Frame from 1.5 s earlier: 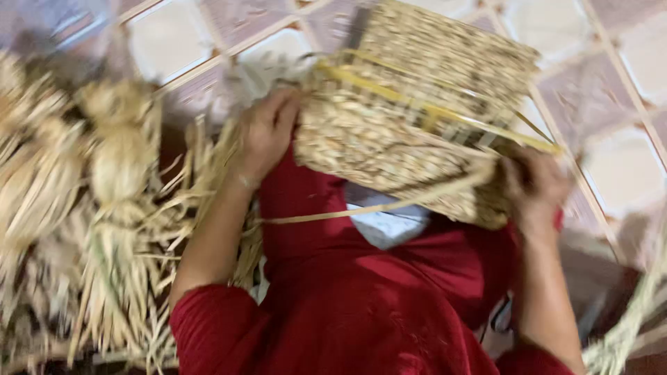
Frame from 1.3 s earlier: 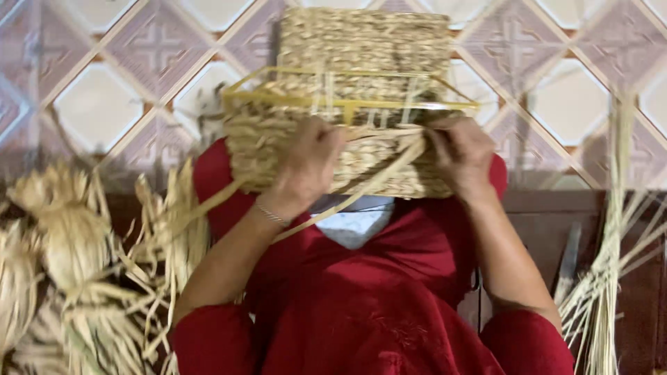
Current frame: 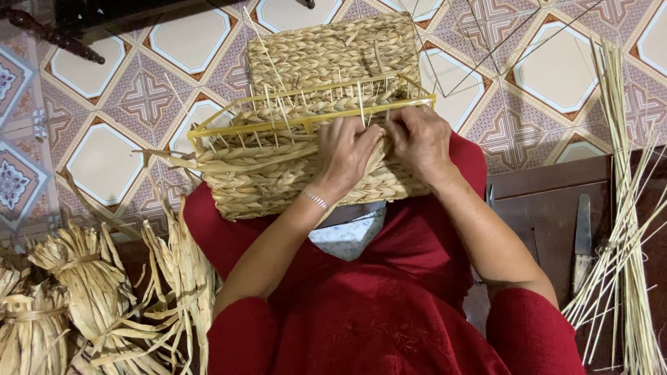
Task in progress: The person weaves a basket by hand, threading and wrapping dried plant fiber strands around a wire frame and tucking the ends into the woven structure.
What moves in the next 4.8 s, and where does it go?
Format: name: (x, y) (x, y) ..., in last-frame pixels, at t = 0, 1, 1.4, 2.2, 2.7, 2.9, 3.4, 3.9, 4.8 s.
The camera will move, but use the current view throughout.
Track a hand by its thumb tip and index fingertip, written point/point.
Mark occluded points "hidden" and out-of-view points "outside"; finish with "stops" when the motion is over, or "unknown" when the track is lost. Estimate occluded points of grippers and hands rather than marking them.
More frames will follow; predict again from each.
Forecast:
dried fiber weaving strands: (271, 156) (276, 131) (289, 122) (336, 169) (342, 148) (341, 140) (315, 162) (298, 174) (287, 163)
left hand: (378, 140)/(377, 128) (376, 117)/(363, 107) (369, 157)/(366, 157) (297, 168)/(303, 150) (321, 155)/(326, 155) (327, 141)/(324, 140) (348, 134)/(347, 139) (347, 159)/(355, 150) (314, 176)/(315, 157)
right hand: (390, 119)/(397, 115) (383, 139)/(383, 134) (375, 129)/(371, 123) (362, 121)/(370, 108) (360, 160)/(351, 137) (356, 141)/(361, 137) (365, 137)/(364, 133) (358, 135)/(355, 136) (349, 138)/(344, 129)

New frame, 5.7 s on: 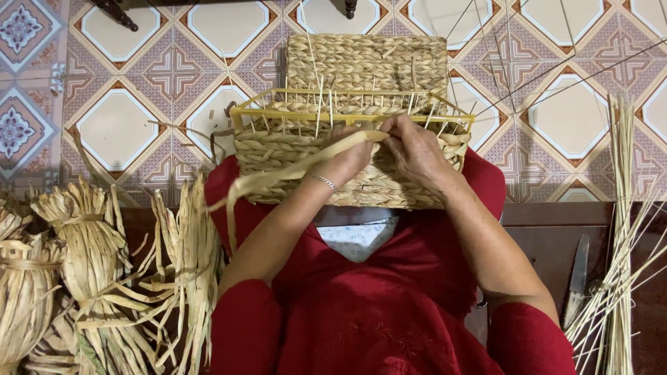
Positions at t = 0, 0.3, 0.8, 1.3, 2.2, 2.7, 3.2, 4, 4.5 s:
dried fiber weaving strands: (307, 164) (311, 165) (330, 151) (305, 143) (334, 87) (341, 81) (394, 95) (403, 94) (318, 150)
left hand: (370, 136)/(364, 151) (372, 155)/(373, 154) (291, 158)/(294, 155) (349, 181)/(344, 149) (341, 143)/(349, 140) (344, 137)/(343, 142) (358, 136)/(360, 135) (342, 135)/(349, 127) (351, 130)/(352, 127)
right hand: (385, 140)/(388, 131) (379, 133)/(378, 135) (374, 127)/(380, 140) (369, 140)/(359, 126) (367, 128)/(376, 114) (371, 149)/(369, 128) (365, 155)/(371, 137) (394, 114)/(428, 74) (376, 154)/(367, 143)

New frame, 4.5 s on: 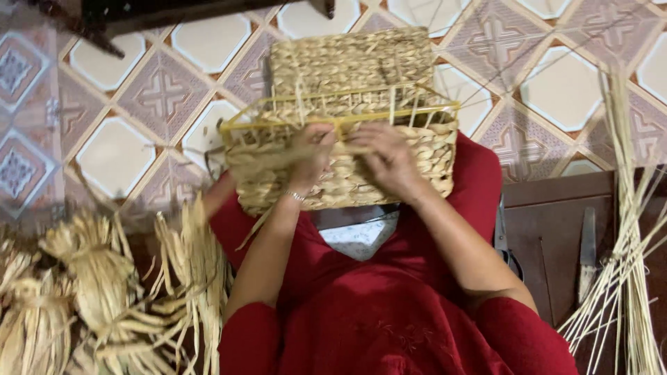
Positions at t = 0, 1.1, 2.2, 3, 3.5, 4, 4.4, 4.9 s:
woven basket with yellow wire frame: (341, 151) (347, 152) (348, 144) (358, 146) (352, 144) (351, 147) (357, 145) (356, 142)
dried fiber weaving strands: (302, 154) (310, 146) (289, 149) (281, 152) (294, 159) (308, 142) (313, 105) (309, 156)
left hand: (333, 130)/(334, 127) (285, 146)/(288, 138) (246, 175)/(245, 157) (227, 165)/(235, 152) (304, 204)/(285, 193) (302, 169)/(305, 160) (332, 134)/(334, 140) (292, 156)/(287, 141)
right hand: (359, 151)/(348, 141) (395, 119)/(397, 116) (454, 125)/(468, 104) (466, 116)/(477, 94) (400, 123)/(397, 114) (337, 138)/(338, 133) (348, 131)/(344, 133) (334, 139)/(333, 142)

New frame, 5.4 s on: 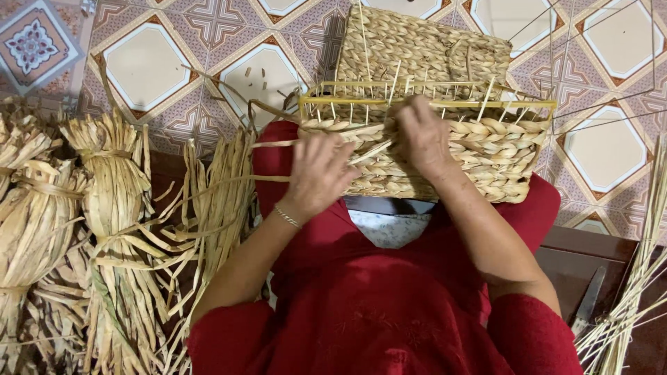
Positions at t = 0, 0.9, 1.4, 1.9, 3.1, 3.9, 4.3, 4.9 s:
dried fiber weaving strands: (365, 148) (338, 134) (367, 149) (308, 126) (354, 162) (376, 149) (348, 141) (351, 105)
long dried fiber strand: hidden hidden hidden hidden (220, 123) (283, 181) (327, 132) (280, 190)
left hand: (360, 168)/(351, 144) (377, 117)/(384, 98) (349, 148)/(355, 124) (207, 154)/(192, 147) (212, 90)/(216, 83) (375, 139)/(375, 132) (318, 144)/(321, 140) (366, 126)/(367, 129)
right hand: (395, 116)/(395, 114) (393, 125)/(388, 129) (386, 130)/(375, 126) (393, 113)/(394, 106) (389, 115)/(391, 108) (393, 118)/(402, 116) (376, 127)/(372, 118) (385, 128)/(384, 124)

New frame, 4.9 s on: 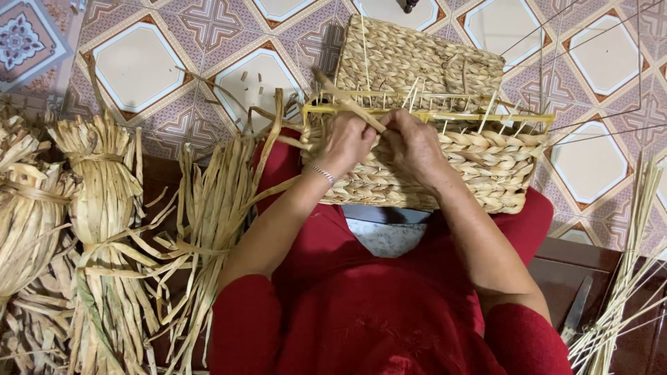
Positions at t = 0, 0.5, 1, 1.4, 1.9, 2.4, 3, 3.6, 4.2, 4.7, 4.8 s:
dried fiber weaving strands: (352, 106) (348, 149) (345, 147) (331, 141) (319, 136) (312, 130) (321, 126) (331, 135) (283, 142) (339, 116) (341, 112)
long dried fiber strand: (276, 187) (337, 134) (285, 134) (214, 165) (244, 100) (283, 92) (264, 124) (244, 141) hidden hidden hidden
left hand: (365, 128)/(366, 131) (333, 134)/(327, 123) (345, 174)/(330, 151) (323, 149)/(296, 134) (161, 179)/(96, 147) (340, 141)/(351, 122) (358, 151)/(363, 139) (304, 137)/(303, 120) (341, 162)/(346, 148) (345, 129)/(343, 137) (344, 127)/(346, 127)
right hand: (385, 131)/(385, 126) (372, 134)/(371, 135) (363, 125)/(365, 119) (362, 142)/(360, 136) (372, 124)/(371, 124) (374, 121)/(375, 119) (366, 122)/(363, 121) (364, 125)/(366, 125) (350, 137)/(348, 121) (363, 127)/(359, 124) (363, 124)/(362, 123)

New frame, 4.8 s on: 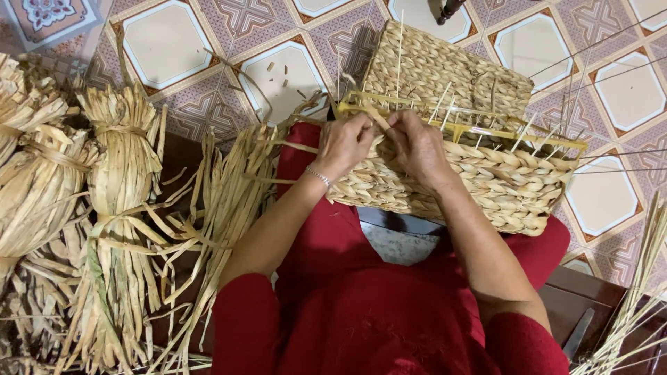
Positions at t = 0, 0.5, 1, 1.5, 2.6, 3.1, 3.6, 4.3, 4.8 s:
dried fiber weaving strands: (370, 110) (352, 159) (340, 166) (351, 164) (337, 162) (354, 156) (357, 141) (323, 112) (321, 120)
long dried fiber strand: hidden hidden hidden (270, 149) (226, 181) (270, 166) (273, 162) (289, 55) (327, 53)
left hand: (371, 126)/(372, 126) (346, 130)/(336, 117) (251, 109)/(252, 105) (274, 123)/(265, 130) (219, 81)/(232, 69) (369, 130)/(365, 125) (357, 165)/(347, 139) (339, 145)/(339, 132) (361, 134)/(363, 127)
right hand: (392, 125)/(391, 123) (378, 128)/(381, 131) (381, 117)/(384, 111) (388, 118)/(395, 116) (379, 117)/(380, 119) (378, 129)/(385, 135) (380, 110)/(386, 106) (368, 125)/(370, 128) (368, 117)/(364, 116)

